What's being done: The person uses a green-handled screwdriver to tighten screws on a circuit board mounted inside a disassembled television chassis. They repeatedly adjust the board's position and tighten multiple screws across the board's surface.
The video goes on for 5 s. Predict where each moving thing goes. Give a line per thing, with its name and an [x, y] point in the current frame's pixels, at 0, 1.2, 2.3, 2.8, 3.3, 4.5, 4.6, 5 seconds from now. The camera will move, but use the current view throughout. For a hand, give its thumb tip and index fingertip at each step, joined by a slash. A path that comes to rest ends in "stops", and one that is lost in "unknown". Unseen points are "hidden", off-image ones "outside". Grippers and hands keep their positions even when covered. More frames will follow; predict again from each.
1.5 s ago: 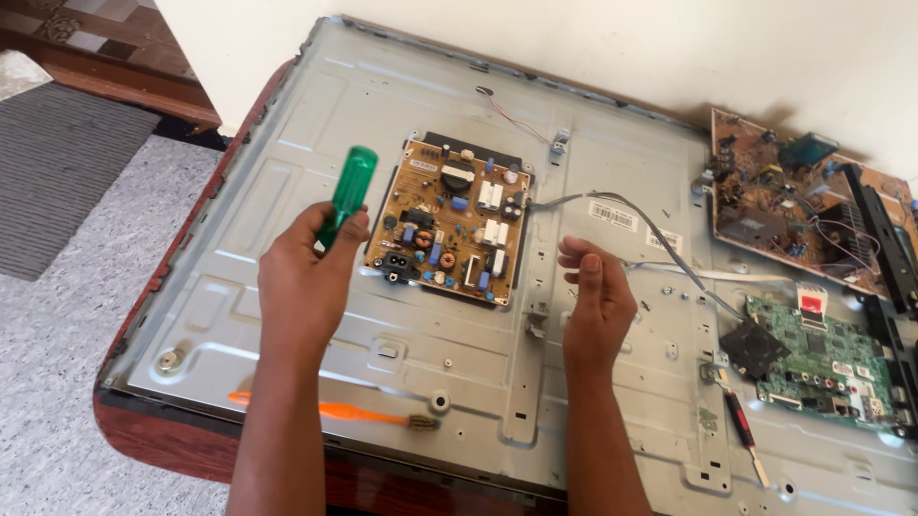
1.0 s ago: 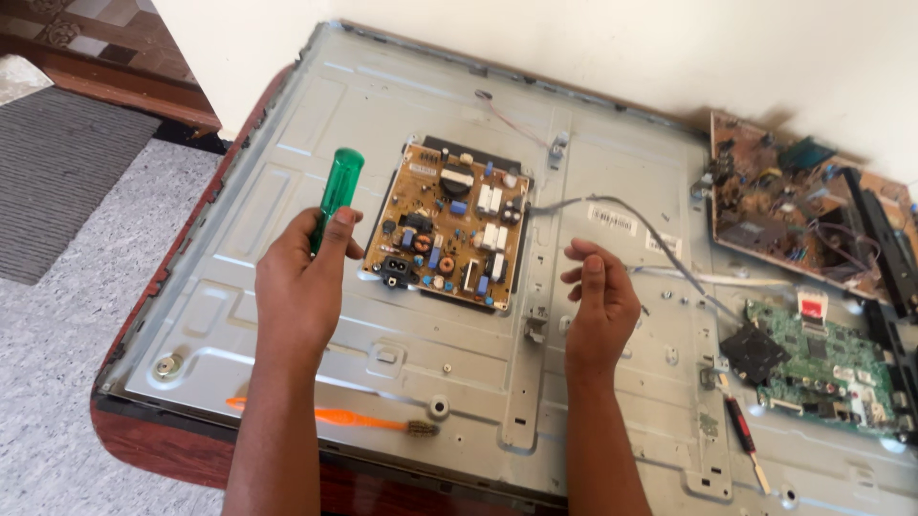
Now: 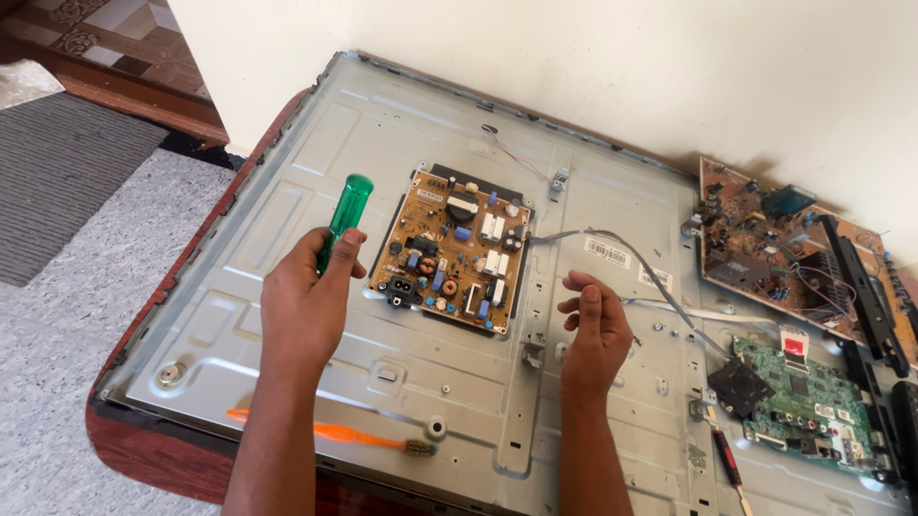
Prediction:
green-handled screwdriver: [339, 236] [331, 229] [332, 225] [333, 223] [333, 224] [601, 166] [592, 168] [586, 170]
left hand: [355, 232]/[352, 255] [345, 226]/[344, 244] [345, 219]/[345, 230] [347, 221]/[347, 236] [345, 221]/[343, 229] [375, 226]/[390, 220] [375, 226]/[391, 222] [363, 223]/[383, 221]
right hand: [593, 289]/[576, 278] [573, 262]/[566, 249] [531, 222]/[528, 212] [536, 216]/[530, 207] [533, 223]/[526, 214] [578, 176]/[591, 152] [572, 177]/[585, 150] [569, 181]/[577, 155]

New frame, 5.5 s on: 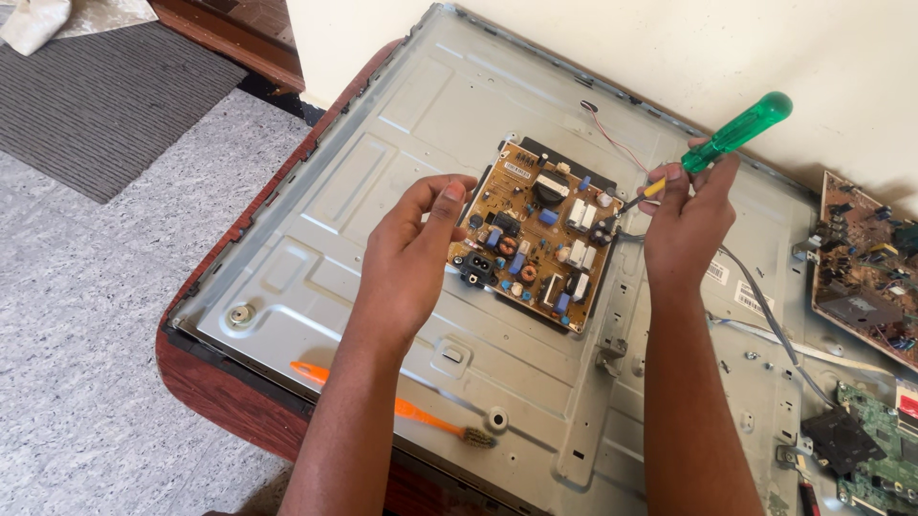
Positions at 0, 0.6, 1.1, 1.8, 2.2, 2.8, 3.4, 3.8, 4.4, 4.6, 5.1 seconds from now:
green-handled screwdriver: [704, 156] [699, 157] [694, 157] [736, 155] [737, 157] [720, 154] [721, 151] [707, 155] [737, 181] stops
left hand: [458, 187]/[474, 188] [453, 185]/[470, 187] [525, 236]/[522, 213] [607, 207]/[608, 200] [608, 202]/[603, 197] [608, 201]/[609, 194] [607, 205]/[606, 198] [607, 204]/[606, 197] [605, 197]/[611, 194] [606, 198]/[610, 196] [612, 206]/[608, 195]
right hand: [682, 165]/[695, 141] [678, 165]/[692, 141] [674, 163]/[694, 143] [705, 164]/[718, 142] [711, 163]/[719, 143] [695, 161]/[702, 141] [695, 160]/[704, 138] [685, 164]/[692, 147] [706, 185]/[717, 165] [706, 186]/[715, 166] [712, 181]/[722, 165]

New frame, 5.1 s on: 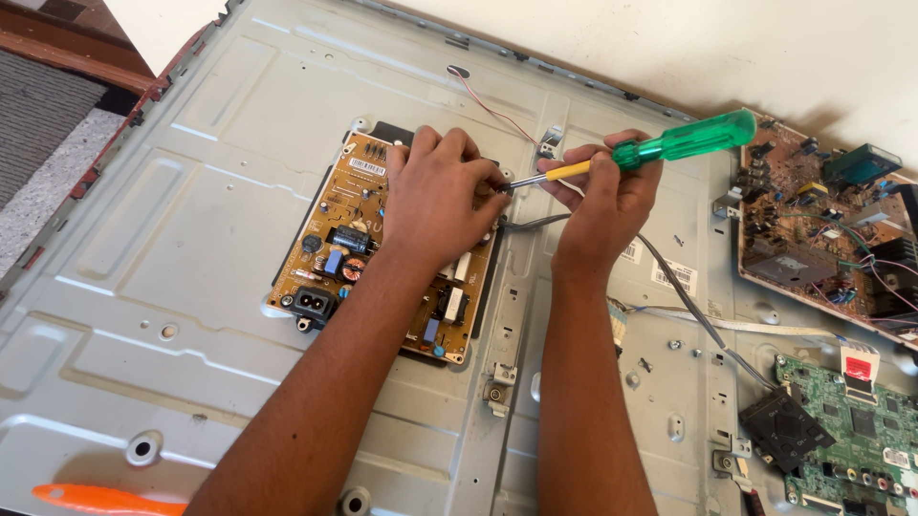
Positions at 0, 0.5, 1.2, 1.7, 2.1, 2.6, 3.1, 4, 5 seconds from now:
green-handled screwdriver: [637, 153] [660, 162] [626, 150] [608, 143] [583, 121] [569, 122] [573, 90] [549, 104] [546, 95]
left hand: [501, 202]/[495, 188] [493, 198]/[502, 193] [491, 199]/[495, 193] [491, 199]/[493, 193] [487, 195]/[496, 187] [513, 149]/[524, 116] [588, 103]/[569, 69] [653, 28]/[579, 2] [601, 23]/outside
right hand: [606, 158]/[615, 136] [630, 160]/[646, 138] [595, 156]/[604, 129] [577, 151]/[588, 123] [548, 140]/[580, 101] [537, 143]/[575, 97] [540, 151]/[569, 99] [523, 149]/[530, 131] [525, 150]/[529, 128]

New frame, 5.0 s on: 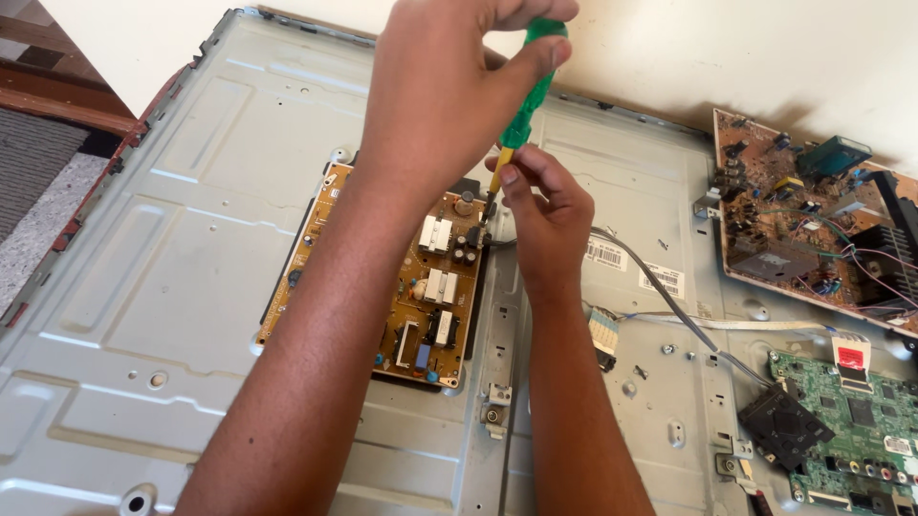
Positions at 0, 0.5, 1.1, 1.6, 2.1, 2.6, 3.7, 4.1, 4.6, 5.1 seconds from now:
green-handled screwdriver: [522, 115] [521, 121] [522, 132] [538, 138] [524, 131] [505, 128] [521, 128] [519, 128] [564, 148] [597, 129]
left hand: [571, 45]/outside [570, 46]/[565, 12] [589, 68]/[571, 28] [599, 76]/[551, 49] [580, 41]/[546, 43] [568, 57]/[542, 29] [574, 75]/[511, 66] [556, 76]/[540, 45] [438, 336]/[437, 274] [411, 493]/[417, 460]
right hand: [507, 168]/[509, 145] [498, 172]/[502, 151] [494, 172]/[500, 158] [493, 174]/[512, 165] [487, 176]/[497, 159] [487, 178]/[499, 159] [498, 173]/[503, 151] [500, 181]/[508, 165] [530, 191]/[535, 176] [569, 182]/[561, 154]

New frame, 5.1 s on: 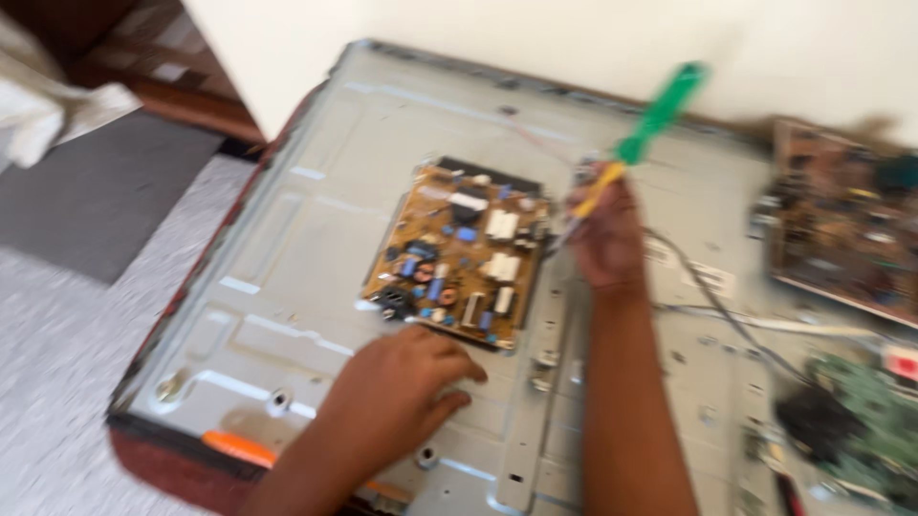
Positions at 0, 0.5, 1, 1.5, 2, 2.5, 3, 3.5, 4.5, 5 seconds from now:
green-handled screwdriver: [634, 146] outside outside outside [762, 330] [654, 329] [607, 317] [603, 353] [563, 348] [547, 325]
left hand: [466, 402]/[472, 381] [605, 422]/[617, 396] [692, 358]/[689, 334] [691, 352]/[684, 345] [497, 339]/[508, 326] [498, 339]/[509, 329] [504, 356]/[506, 347] [504, 357]/[507, 342] stops
right hand: [609, 188]/[604, 166] [902, 240]/[870, 233] outside outside [731, 378]/[736, 345] [631, 370]/[630, 345] [583, 353]/[585, 329] [565, 347]/[567, 331] [530, 352]/[526, 342] [520, 337]/[522, 324]

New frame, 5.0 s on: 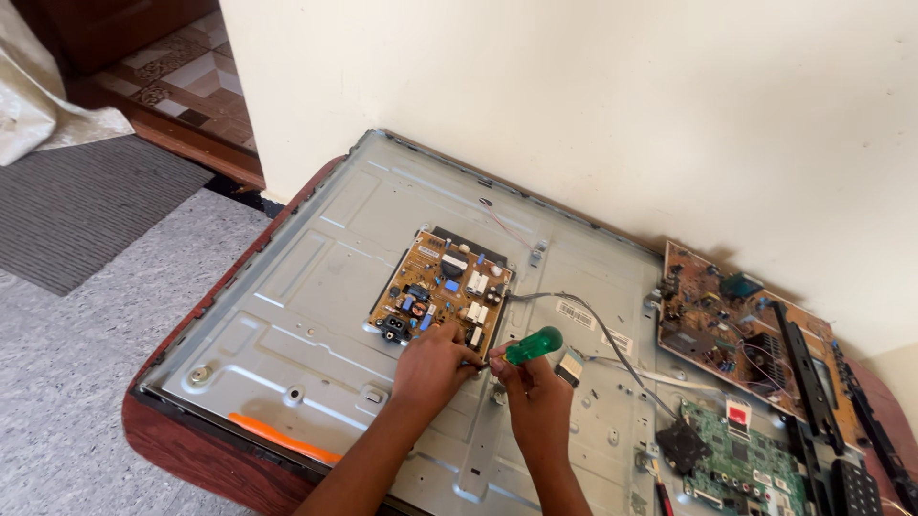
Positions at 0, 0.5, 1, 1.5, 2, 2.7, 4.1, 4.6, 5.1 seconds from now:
green-handled screwdriver: [519, 353] [518, 339] [504, 321] [514, 323] [515, 323] [512, 335] [502, 324] [513, 339] [507, 330]
left hand: [474, 375]/[477, 364] [480, 352]/[484, 344] [513, 332]/[513, 287] [515, 334]/[512, 302] [513, 333]/[517, 298] [521, 341]/[522, 305] [515, 335]/[509, 289] [524, 343]/[513, 298] [517, 339]/[513, 300]
right hand: [499, 360]/[500, 351] [496, 354]/[506, 347] [495, 357]/[505, 330] [502, 350]/[512, 324] [499, 348]/[517, 334] [498, 358]/[510, 328] [497, 346]/[510, 326] [495, 348]/[514, 330] [493, 345]/[507, 321]

